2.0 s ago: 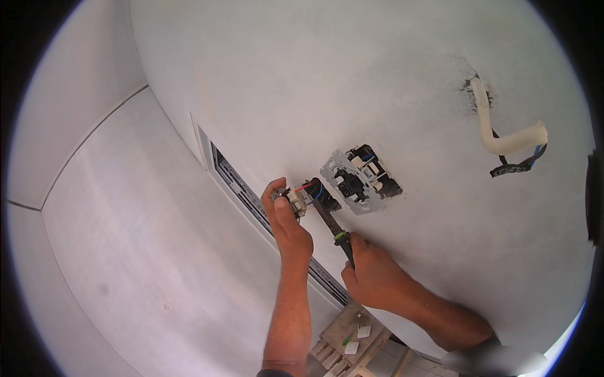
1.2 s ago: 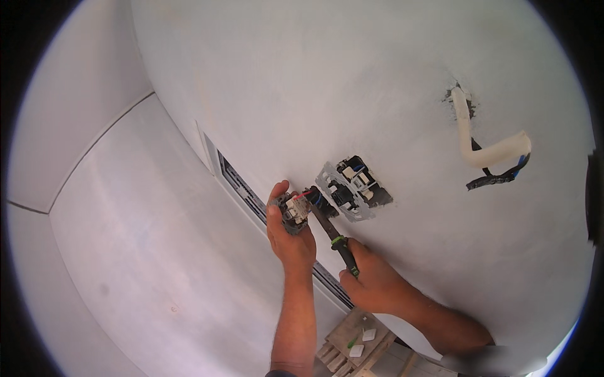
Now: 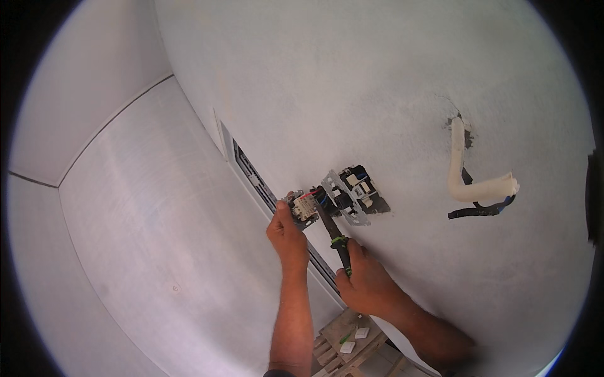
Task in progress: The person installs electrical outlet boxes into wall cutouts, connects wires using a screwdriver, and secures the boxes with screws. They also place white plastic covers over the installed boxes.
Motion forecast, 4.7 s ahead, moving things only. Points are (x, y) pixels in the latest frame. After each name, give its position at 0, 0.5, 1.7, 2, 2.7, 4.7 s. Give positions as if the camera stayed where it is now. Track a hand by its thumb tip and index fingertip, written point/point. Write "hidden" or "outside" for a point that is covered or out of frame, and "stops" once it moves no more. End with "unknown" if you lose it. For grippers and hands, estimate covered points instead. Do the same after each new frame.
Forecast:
switch module with metal frame and red tabs: (302, 207) (302, 208) (301, 210) (303, 209) (304, 208) (320, 199)
left hand: (280, 203)/(296, 197) (281, 203)/(298, 197) (281, 203)/(296, 199) (282, 203)/(296, 193) (279, 201)/(293, 187) (295, 194)/(300, 187)

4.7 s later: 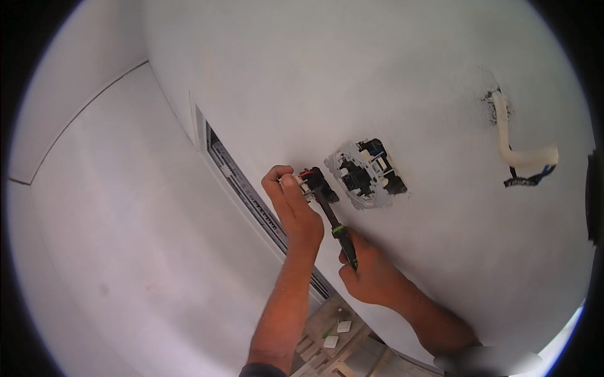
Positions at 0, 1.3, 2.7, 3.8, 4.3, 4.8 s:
pliers with black and green handles: (339, 230) outside hidden hidden outside (463, 372)
switch module with metal frame and red tabs: (299, 187) (343, 175) hidden (317, 175) (317, 175) hidden
cream and black switch module with metal frame: (360, 175) (360, 175) (360, 175) (360, 175) (360, 175) (374, 163)
left hand: (287, 175)/(292, 167) (335, 185)/(332, 142) outside outside (371, 236)/(330, 196) (378, 187)/(357, 136)
right hand: (348, 263)/(342, 237) outside unknown

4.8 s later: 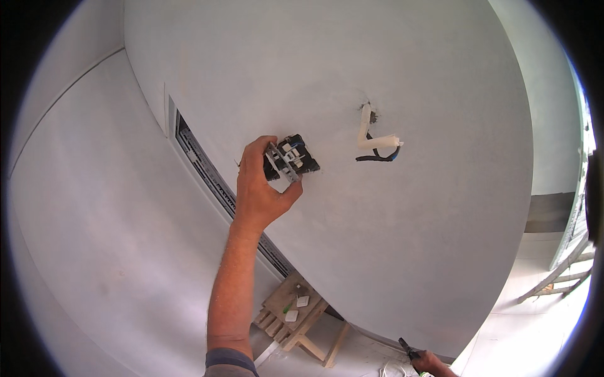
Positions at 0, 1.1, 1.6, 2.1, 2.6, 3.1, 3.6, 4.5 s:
pliers with black and green handles: (412, 353) (411, 359) (400, 354) (364, 322) (353, 310) (341, 290) (309, 228) (298, 209)
cream and black switch module with metal frame: (285, 160) (281, 161) (278, 165) (276, 171) (268, 159) stops
left hand: (295, 178)/(274, 138) (286, 180)/(272, 135) (285, 182)/(271, 147) (283, 185)/(272, 148) (277, 173)/(266, 139) (275, 172)/(268, 141) (279, 177)/(271, 148) (282, 171)/(266, 150)
right hand: (413, 360)/(412, 358) (413, 367)/(408, 348) (400, 357)/(398, 362) (373, 336)/(361, 329) (363, 327)/(350, 320) (355, 310)/(337, 300) (320, 258)/(307, 242) (302, 237)/(291, 223)

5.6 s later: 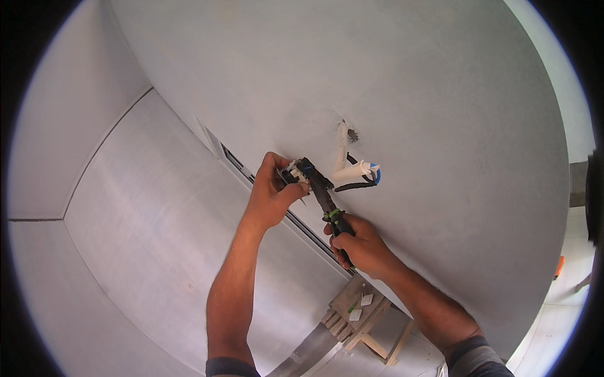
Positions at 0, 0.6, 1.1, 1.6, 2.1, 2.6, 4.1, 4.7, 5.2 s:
cream and black switch module with metal frame: (292, 177) (286, 181) stops
left hand: (304, 187)/(290, 170) (298, 189)/(284, 173) (297, 191)/(282, 176) (300, 187)/(285, 177) (300, 190)/(280, 176) (302, 187)/(286, 173) (298, 193)/(282, 171) (297, 187)/(281, 166) (291, 196)/(282, 175)
right hand: (335, 242)/(328, 234) (337, 236)/(330, 227) (336, 236)/(330, 229) (338, 235)/(332, 226) (339, 233)/(333, 225) (341, 233)/(337, 226) stops

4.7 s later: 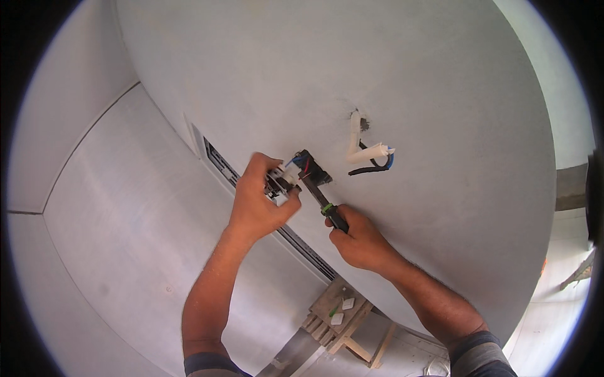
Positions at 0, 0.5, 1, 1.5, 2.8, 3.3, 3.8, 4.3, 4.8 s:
pliers with black and green handles: (327, 208) (327, 209) (331, 208) (332, 209) (329, 222) (313, 205) (319, 206) stops
cream and black switch module with metal frame: (278, 184) (278, 181) (273, 189) (277, 191) (278, 186) (282, 188) (288, 191) (284, 194) (281, 190)
left hand: (291, 183)/(277, 161) (284, 192)/(275, 172) (288, 204)/(272, 161) (298, 207)/(268, 166) (286, 205)/(275, 167) (294, 206)/(277, 166) (289, 192)/(281, 179) (275, 192)/(282, 176) (291, 201)/(281, 178)
right hand: (336, 230)/(331, 221) (335, 231)/(331, 224) (339, 235)/(335, 225) (338, 235)/(335, 224) (337, 244)/(341, 244) (322, 225)/(323, 219) (324, 229)/(326, 213) (322, 233)/(323, 217) (326, 233)/(324, 219)

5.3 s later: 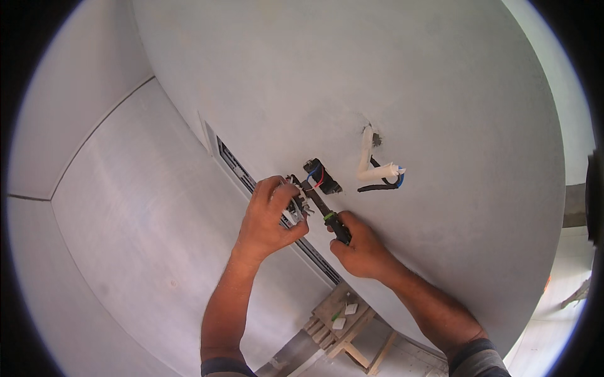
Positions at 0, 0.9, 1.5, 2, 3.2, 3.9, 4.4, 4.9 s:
pliers with black and green handles: (329, 217) (330, 219) (332, 215) (336, 215) (338, 218) (338, 219) (343, 217) (346, 216)
cream and black switch module with metal frame: (295, 203) (295, 205) (219, 279) (274, 316) (288, 205) (292, 214) (287, 232) (286, 244)
left hand: (302, 212)/(292, 188) (292, 208)/(292, 190) (204, 276)/(216, 265) (260, 317)/(273, 300) (293, 220)/(270, 185) (298, 230)/(274, 199) (300, 246)/(265, 220) (298, 257)/(264, 235)
right hand: (335, 243)/(334, 228) (337, 244)/(334, 231) (334, 244)/(331, 229) (335, 245)/(336, 231) (341, 245)/(346, 227) (340, 247)/(343, 228) (346, 244)/(346, 229) (349, 243)/(348, 228)

